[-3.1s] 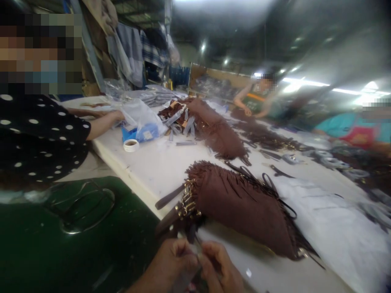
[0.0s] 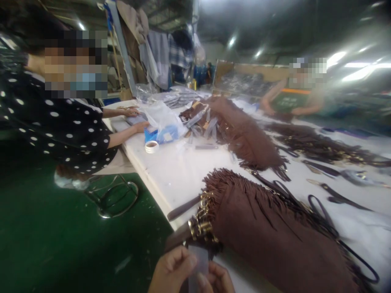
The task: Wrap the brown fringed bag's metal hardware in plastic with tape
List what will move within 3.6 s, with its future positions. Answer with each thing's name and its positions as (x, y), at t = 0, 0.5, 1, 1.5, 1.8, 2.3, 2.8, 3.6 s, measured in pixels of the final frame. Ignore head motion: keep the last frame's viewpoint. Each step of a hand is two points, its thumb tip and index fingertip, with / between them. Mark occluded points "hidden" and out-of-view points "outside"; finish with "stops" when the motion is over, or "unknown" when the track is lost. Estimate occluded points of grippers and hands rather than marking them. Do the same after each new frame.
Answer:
small clear plastic sleeve: (198, 267) (192, 265) (187, 262) (183, 261) (182, 263) (183, 270) (182, 270) (180, 269)
brown wrist strap with gold clasp: (200, 247) (204, 251) (207, 256) (203, 250) stops
left hand: (196, 256)/(193, 271) (195, 257)/(188, 262) (187, 258)/(182, 260) (178, 261)/(176, 263) (177, 263)/(174, 264) (183, 273)/(177, 270) (185, 270)/(177, 268) (183, 267)/(176, 267)

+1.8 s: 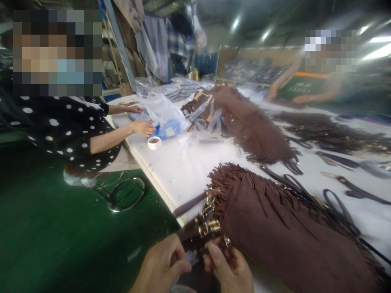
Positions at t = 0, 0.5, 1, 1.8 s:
small clear plastic sleeve: (189, 260) (191, 268) (190, 268) (188, 267)
left hand: (184, 260)/(181, 262) (191, 271)/(184, 267) (192, 268)/(185, 265) (191, 265)/(183, 264)

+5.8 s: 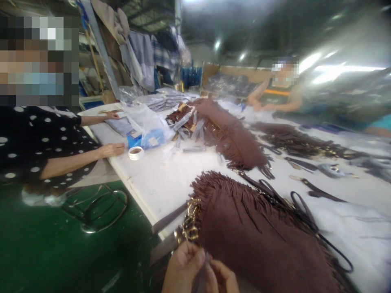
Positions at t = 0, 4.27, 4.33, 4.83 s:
small clear plastic sleeve: (202, 272) hidden hidden (193, 288)

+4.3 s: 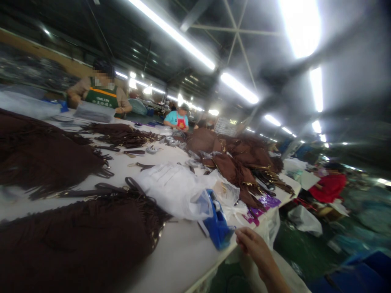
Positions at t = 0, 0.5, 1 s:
piece of clear tape: (233, 230) (163, 285) outside

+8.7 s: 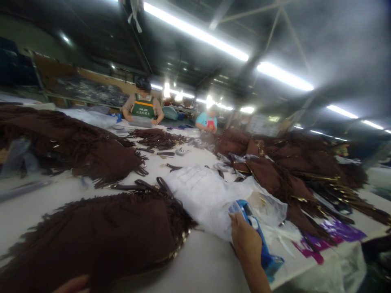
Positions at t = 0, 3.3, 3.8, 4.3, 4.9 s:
small clear plastic sleeve: (235, 209) outside hidden hidden hidden
right hand: (234, 217)/(232, 221) outside unknown

